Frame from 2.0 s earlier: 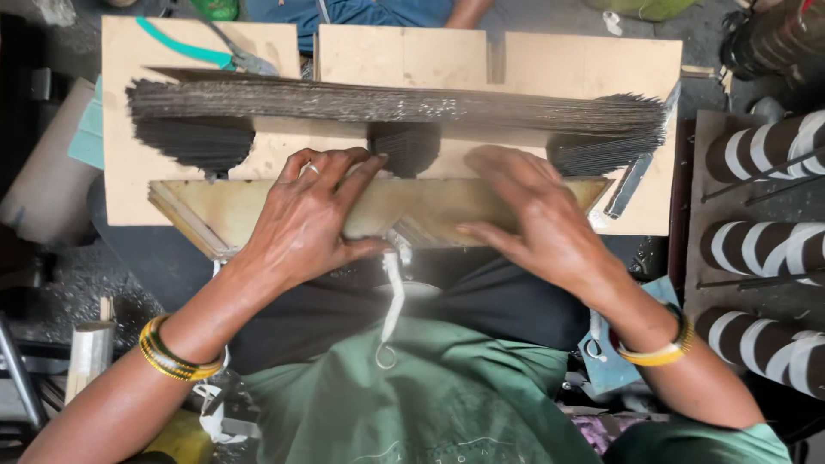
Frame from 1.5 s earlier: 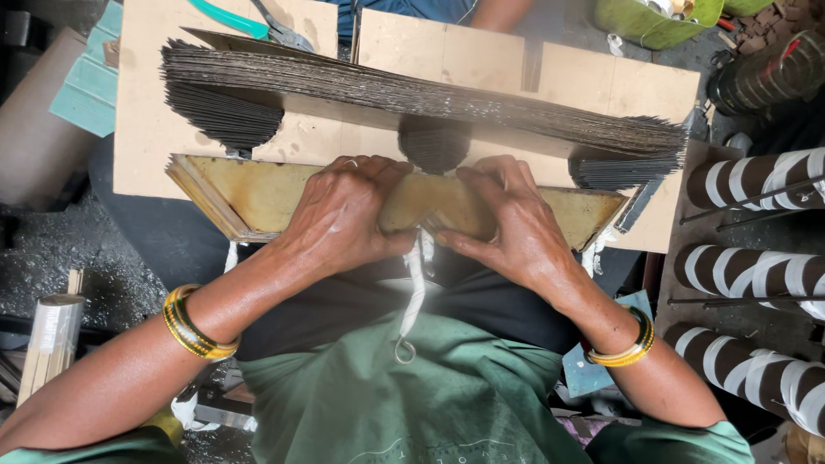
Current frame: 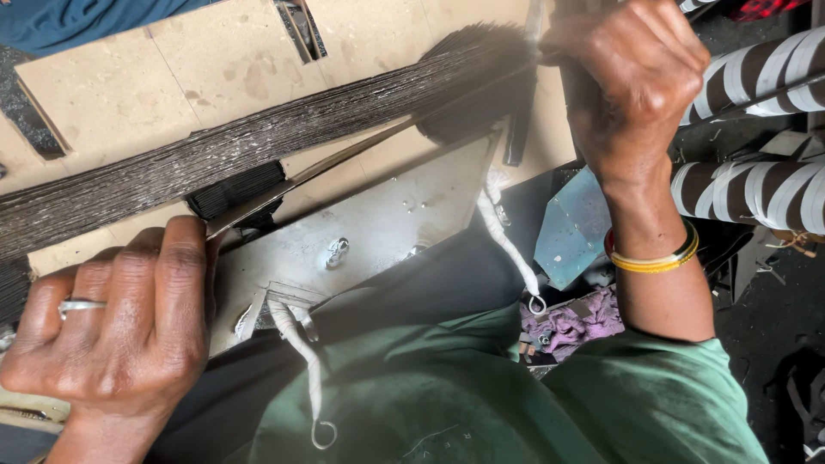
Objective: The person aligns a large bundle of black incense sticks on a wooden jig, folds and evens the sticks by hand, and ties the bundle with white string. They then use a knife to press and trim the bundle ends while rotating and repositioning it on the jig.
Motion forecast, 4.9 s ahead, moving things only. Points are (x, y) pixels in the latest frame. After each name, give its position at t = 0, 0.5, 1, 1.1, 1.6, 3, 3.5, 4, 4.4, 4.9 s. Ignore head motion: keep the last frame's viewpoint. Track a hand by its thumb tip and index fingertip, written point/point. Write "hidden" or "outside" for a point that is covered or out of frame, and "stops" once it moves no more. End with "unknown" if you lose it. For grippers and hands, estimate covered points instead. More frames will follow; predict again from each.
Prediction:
stack of trapezoid metal plates: (277, 273) (277, 273) (277, 273) (277, 273) (277, 273) (277, 273) (323, 280) (312, 275) (316, 263) (302, 222)
thin metal lamination strip: (226, 226) (245, 275) (283, 252) (293, 269) (299, 244) (333, 223) (300, 265) (309, 249) (315, 240) (334, 143)
left hand: (180, 240)/(174, 219) (190, 279)/(192, 249) (220, 264)/(226, 232) (233, 296)/(229, 257) (247, 281)/(230, 231) (458, 168)/(479, 115) (344, 332)/(306, 244) (317, 330)/(304, 240) (285, 273)/(307, 232) (257, 172)/(316, 138)
right hand: (572, 61)/(560, 58) (562, 72)/(551, 68) (576, 50)/(557, 54) (578, 69)/(564, 66) (507, 171)/(506, 129) (479, 175)/(501, 102) (494, 186)/(497, 163) (455, 286)/(427, 200) (465, 214)/(468, 188) (588, 49)/(577, 38)

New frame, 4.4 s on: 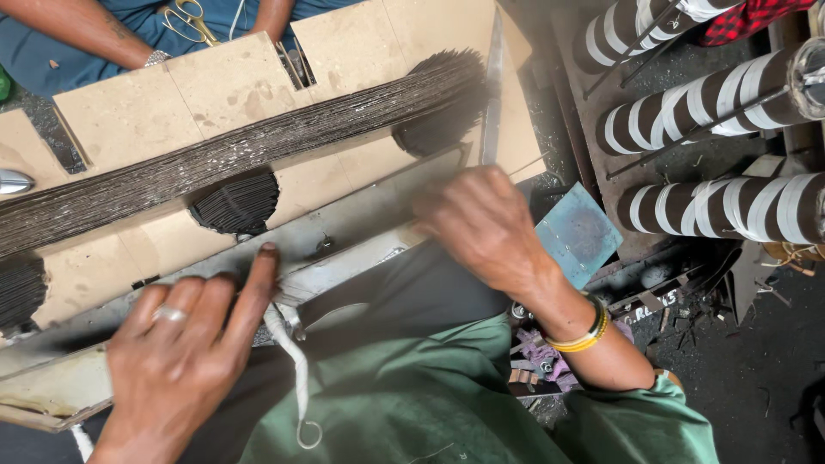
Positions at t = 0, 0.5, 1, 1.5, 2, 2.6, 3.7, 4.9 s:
stack of trapezoid metal plates: (284, 286) (271, 244) stops
thin metal lamination strip: (264, 251) (269, 151) (278, 142) (282, 137) (267, 117) (264, 117) (147, 140) hidden
left hand: (241, 289)/(263, 247) (210, 186)/(266, 154) (211, 180)/(269, 133) (212, 174)/(273, 120) (262, 145)/(268, 94) (241, 146)/(253, 126) (142, 151)/(113, 119) (174, 229)/(102, 129)
right hand: (426, 230)/(423, 203) (527, 74)/(514, 63) (517, 49)/(501, 34) (522, 45)/(513, 34) (522, 30)/(504, 22) (551, 28)/(510, 14) (443, 71)/(441, 18) (293, 134)/(237, 117)

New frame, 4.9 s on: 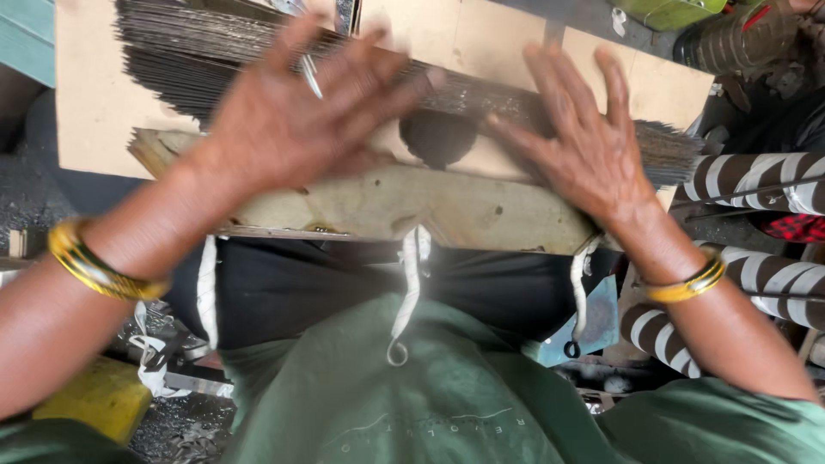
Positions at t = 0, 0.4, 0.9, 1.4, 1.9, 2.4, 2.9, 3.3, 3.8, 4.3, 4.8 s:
stack of trapezoid metal plates: (412, 200) (415, 217) (416, 232) (435, 239) (418, 204) stops
thin metal lamination strip: hidden hidden hidden (444, 227) (460, 156) (446, 75) (448, 75) (445, 76) (453, 89) (449, 99) hidden
left hand: (386, 172)/(429, 77) (397, 273)/(392, 192) (393, 288)/(390, 207) (410, 251)/(423, 211) (224, 83)/(215, 76) (179, 2)/outside (157, 18)/(147, 15) (203, 72)/(188, 36) (427, 82)/(430, 76) (383, 97)/(441, 20) (412, 100)/(469, 11)
right hand: (509, 148)/(488, 113) (455, 277)/(479, 198) (457, 280)/(472, 213) (484, 255)/(527, 232) (527, 183)/(529, 187) (512, 121)/(511, 110) (492, 106)/(515, 90) (513, 92)/(530, 93) (512, 100)/(526, 104) (532, 130)/(536, 77) (536, 124)/(532, 90)

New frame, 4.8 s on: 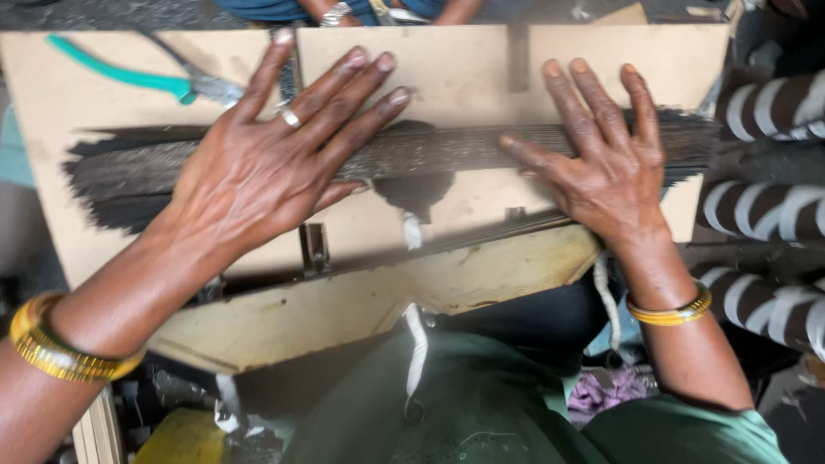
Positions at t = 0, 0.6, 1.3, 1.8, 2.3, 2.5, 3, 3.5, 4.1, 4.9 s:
stack of trapezoid metal plates: (406, 284) (406, 284) (409, 289) (418, 315) (427, 286) stops
thin metal lamination strip: hidden hidden hidden (423, 318) (446, 292) (478, 240) (487, 207) (486, 199) (432, 163) hidden
left hand: (361, 197)/(395, 93) (391, 305)/(405, 237) (395, 346)/(384, 284) (399, 363)/(393, 306) (393, 300)/(401, 281) (430, 251)/(435, 236) (456, 212)/(443, 206) (483, 197)/(496, 197) (410, 171)/(419, 178) (367, 183)/(370, 91)
right hand: (520, 165)/(504, 136) (475, 272)/(483, 214) (450, 334)/(454, 278) (446, 329)/(470, 295) (689, 265)/(677, 251) (774, 186)/(765, 184) (787, 179)/(771, 172) (762, 179)/(755, 161) (727, 170)/(719, 158) (573, 178)/(523, 146)

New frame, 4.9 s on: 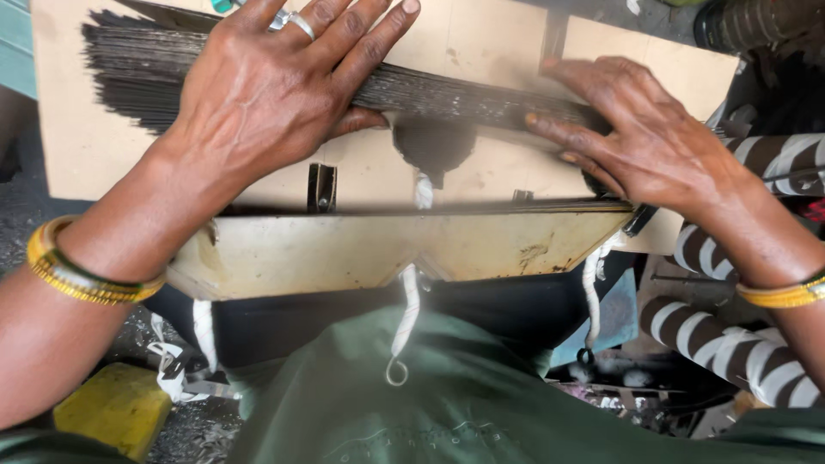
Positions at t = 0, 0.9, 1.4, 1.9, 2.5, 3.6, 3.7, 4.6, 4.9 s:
stack of trapezoid metal plates: (406, 241) (406, 241) (412, 243) (423, 234) (401, 221) stops
thin metal lamination strip: hidden hidden hidden (425, 220) (414, 103) (392, 102) (393, 100) (403, 104) (418, 104)
left hand: (369, 122)/(394, 9) (396, 284)/(425, 191) (408, 293)/(395, 226) (387, 248)/(415, 233) (79, 41)/(61, 29) (33, 46)/(22, 38) (28, 45)/(18, 34) (112, 103)/(95, 60) (358, 99)/(363, 55)
right hand: (572, 160)/(531, 116) (466, 245)/(473, 188) (444, 284)/(457, 225) (480, 251)/(511, 245) (484, 157)/(487, 148) (480, 134)/(478, 121) (471, 135)/(476, 125) (501, 122)/(500, 111) (497, 112)/(498, 99)

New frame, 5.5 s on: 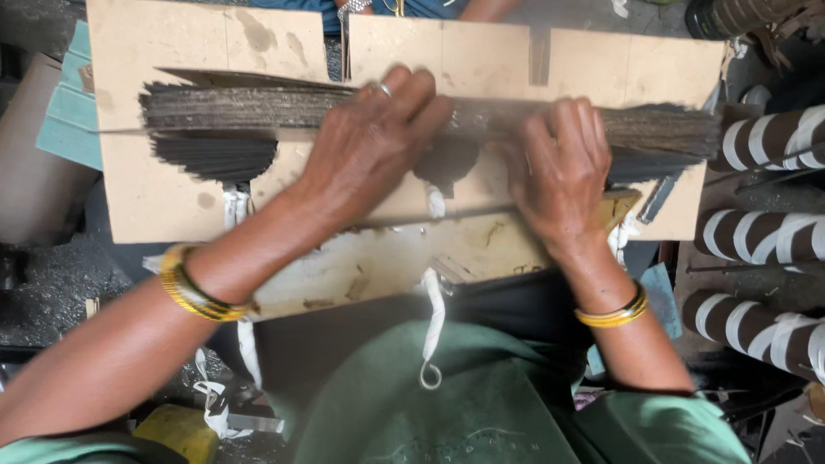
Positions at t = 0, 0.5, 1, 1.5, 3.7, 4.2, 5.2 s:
stack of trapezoid metal plates: (423, 247) (423, 247) (423, 247) (437, 249) (459, 245) stops
thin metal lamination strip: hidden hidden hidden hidden (491, 199) (535, 154) (528, 153)
left hand: (421, 129)/(427, 114) (376, 144)/(422, 56) (394, 140)/(442, 64) (429, 301)/(418, 221) (482, 218)/(478, 193) (480, 228)/(509, 179) (640, 188)/(656, 173)
right hand: (500, 141)/(520, 119) (552, 147)/(529, 107) (561, 133)/(541, 102) (464, 294)/(471, 226) unknown

